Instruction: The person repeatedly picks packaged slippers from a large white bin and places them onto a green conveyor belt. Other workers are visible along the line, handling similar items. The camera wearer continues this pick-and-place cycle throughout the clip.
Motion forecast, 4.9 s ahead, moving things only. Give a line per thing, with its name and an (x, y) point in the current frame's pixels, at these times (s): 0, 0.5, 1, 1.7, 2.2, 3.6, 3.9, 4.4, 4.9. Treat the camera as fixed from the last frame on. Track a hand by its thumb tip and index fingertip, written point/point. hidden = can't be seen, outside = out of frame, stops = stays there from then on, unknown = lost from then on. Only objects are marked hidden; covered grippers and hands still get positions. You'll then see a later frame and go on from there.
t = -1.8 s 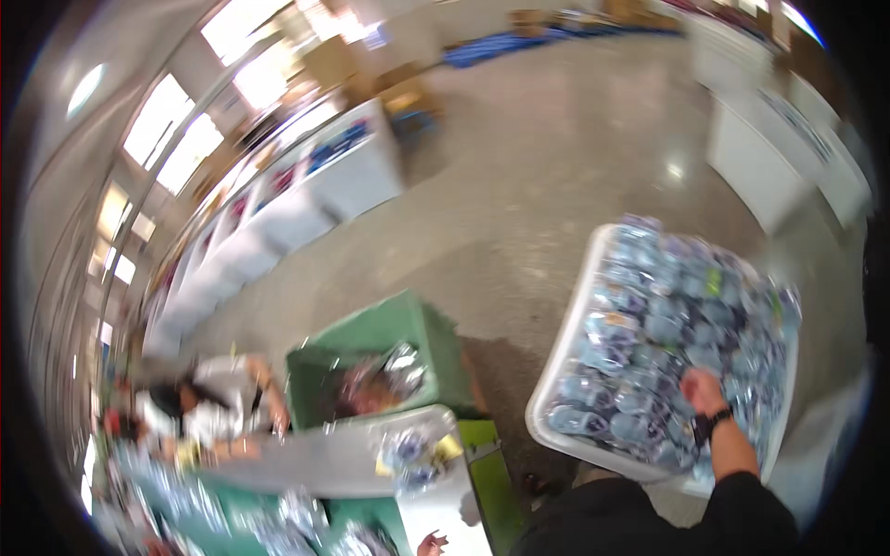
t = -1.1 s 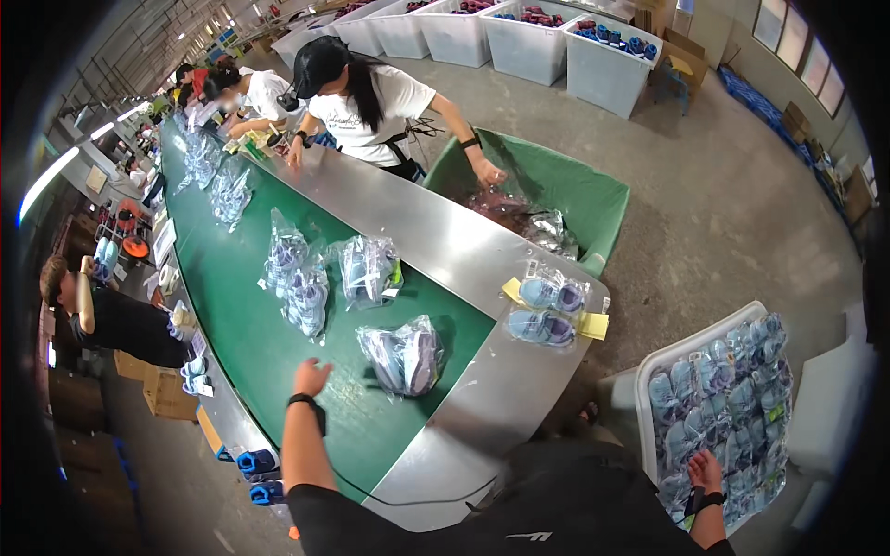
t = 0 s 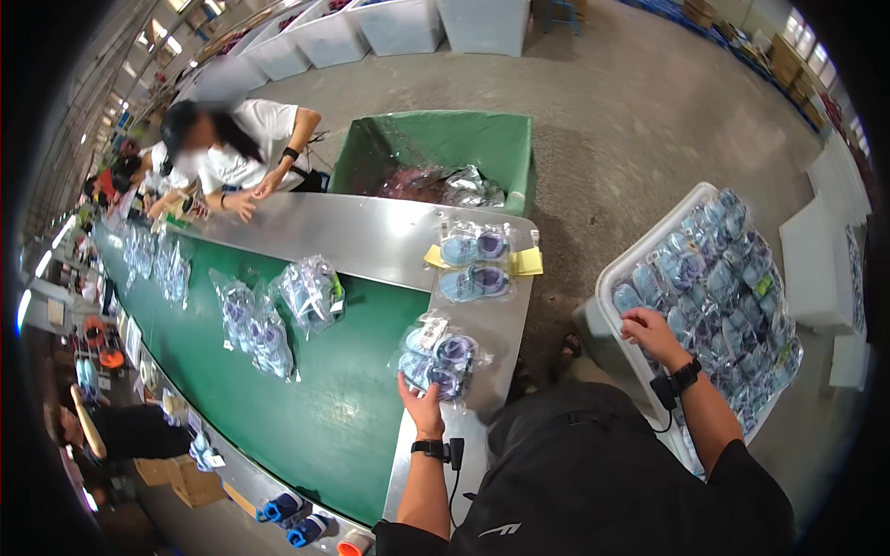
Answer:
bagged pair of light blue shoes: (438, 357) (546, 359) (626, 293) (686, 250) stops
bagged pair of light blue shoes: (311, 292) (311, 292) (311, 292) (311, 292) (311, 292) (421, 349) (420, 353) (449, 353) (568, 339)
left hand: (436, 387)/(404, 373) (517, 356)/(529, 322) (509, 329)/(506, 327) (458, 413)/(457, 407) (380, 390)/(369, 378) (414, 383)/(403, 370) (407, 381)/(403, 375) (420, 372)/(432, 363) (502, 343)/(519, 334)
right hand: (628, 322)/(623, 320) (590, 289)/(580, 307) (674, 275)/(666, 286) (674, 274)/(668, 276) (683, 323)/(680, 327) (667, 346)/(662, 355) (657, 337)/(655, 343) (646, 335)/(640, 335) (636, 302)/(624, 304)

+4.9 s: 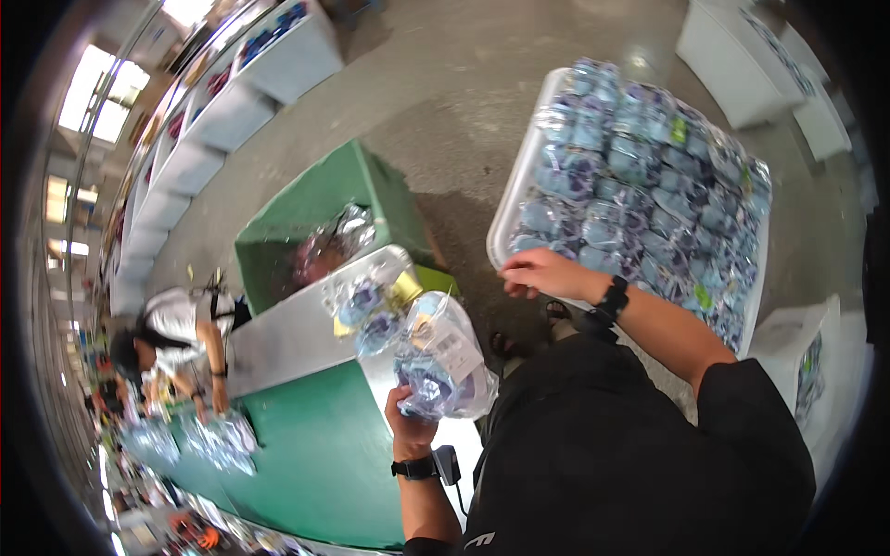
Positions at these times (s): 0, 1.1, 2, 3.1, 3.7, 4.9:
bagged pair of light blue shoes: (445, 361) (615, 176) hidden hidden hidden hidden
left hand: (402, 388)/(416, 370) (460, 342)/(463, 335) (411, 409)/(407, 404) (435, 425)/(451, 421) stops
right hand: (508, 274)/(503, 278) (651, 185)/(646, 190) (637, 246)/(637, 255) (592, 249)/(591, 256) (593, 254)/(590, 263) (594, 260)/(592, 267)

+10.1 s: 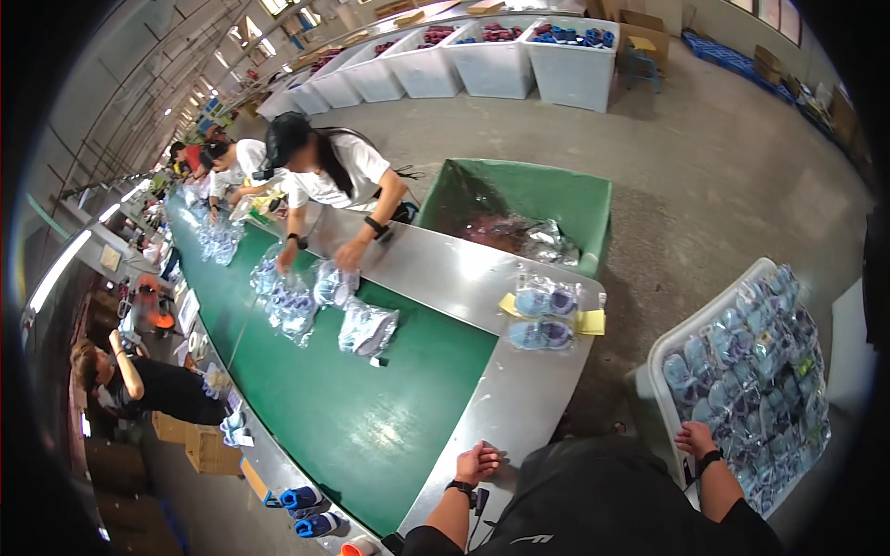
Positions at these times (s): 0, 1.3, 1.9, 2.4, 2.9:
bagged pair of light blue shoes: (367, 329) (367, 329) (387, 340) (428, 373) (441, 364)
left hand: (480, 443)/(492, 450) (405, 361)/(397, 360) (423, 365)/(400, 353) (411, 400)/(426, 400) (425, 375)/(433, 369)
right hand: (686, 424)/(684, 426) (707, 438)/(706, 440) (698, 453)/(696, 455) (691, 441)/(689, 443) (685, 439)/(680, 444)

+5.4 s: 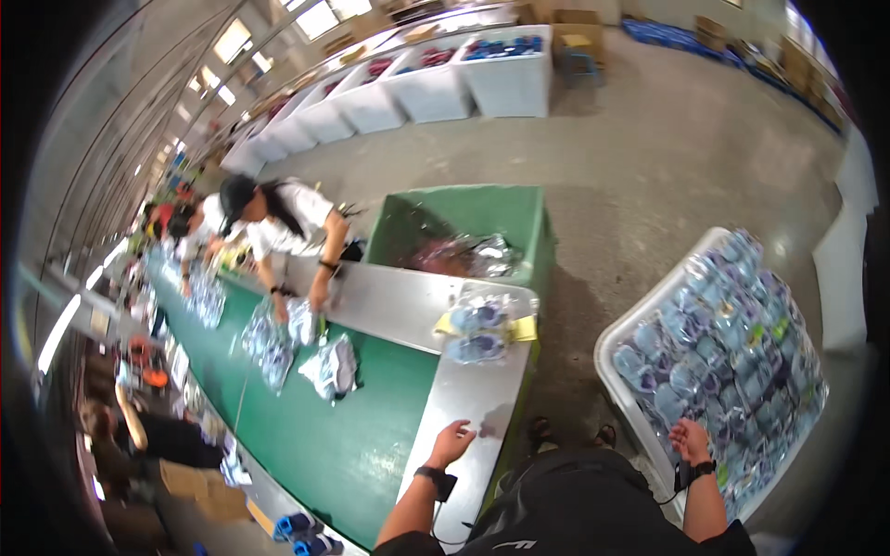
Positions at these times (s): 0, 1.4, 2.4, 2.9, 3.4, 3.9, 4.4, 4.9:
bagged pair of light blue shoes: (331, 367) (399, 386) (524, 394) (635, 422) (677, 437) (691, 437) (689, 444) (728, 434)
left hand: (475, 432)/(467, 421) (399, 411)/(374, 405) (497, 413)/(482, 372) (623, 427)/(616, 391) (671, 443)/(668, 403) (687, 433)/(677, 395) (694, 437)/(690, 400) (646, 435)/(645, 416)
right hand: (684, 418)/(681, 421) (655, 425)/(653, 428) (620, 413)/(617, 405) (670, 433)/(662, 413) (702, 458)/(696, 426) (714, 462)/(712, 423) (733, 423)/(703, 427) (747, 448)/(741, 437)

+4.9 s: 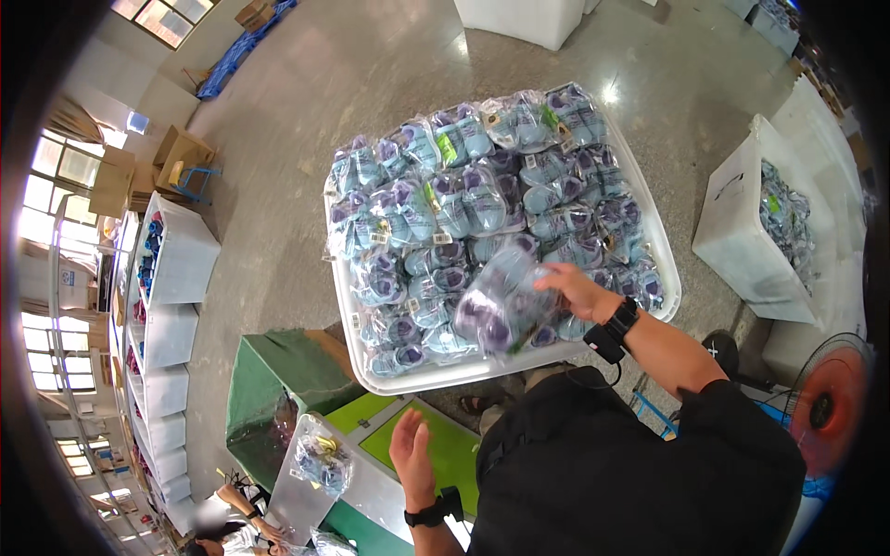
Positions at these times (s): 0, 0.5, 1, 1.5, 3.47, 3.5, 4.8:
bagged pair of light blue shoes: (506, 299) (521, 178) stops
bagged pair of light blue shoes: (334, 545) (334, 545) (334, 545) (334, 545) (362, 513) (362, 514) (596, 222)
left hand: (422, 428)/(411, 412) (423, 467)/(414, 456) (420, 489)/(414, 482) (388, 540)/(381, 536) (381, 529)/(365, 520) (379, 530)/(360, 517) (465, 443)/(444, 428)
right hand: (538, 283)/(526, 277) (520, 270)/(518, 274) (518, 301)/(518, 302) (504, 334)/(501, 330) (477, 411)/(475, 402) (477, 411)/(476, 402) (633, 220)/(626, 225)

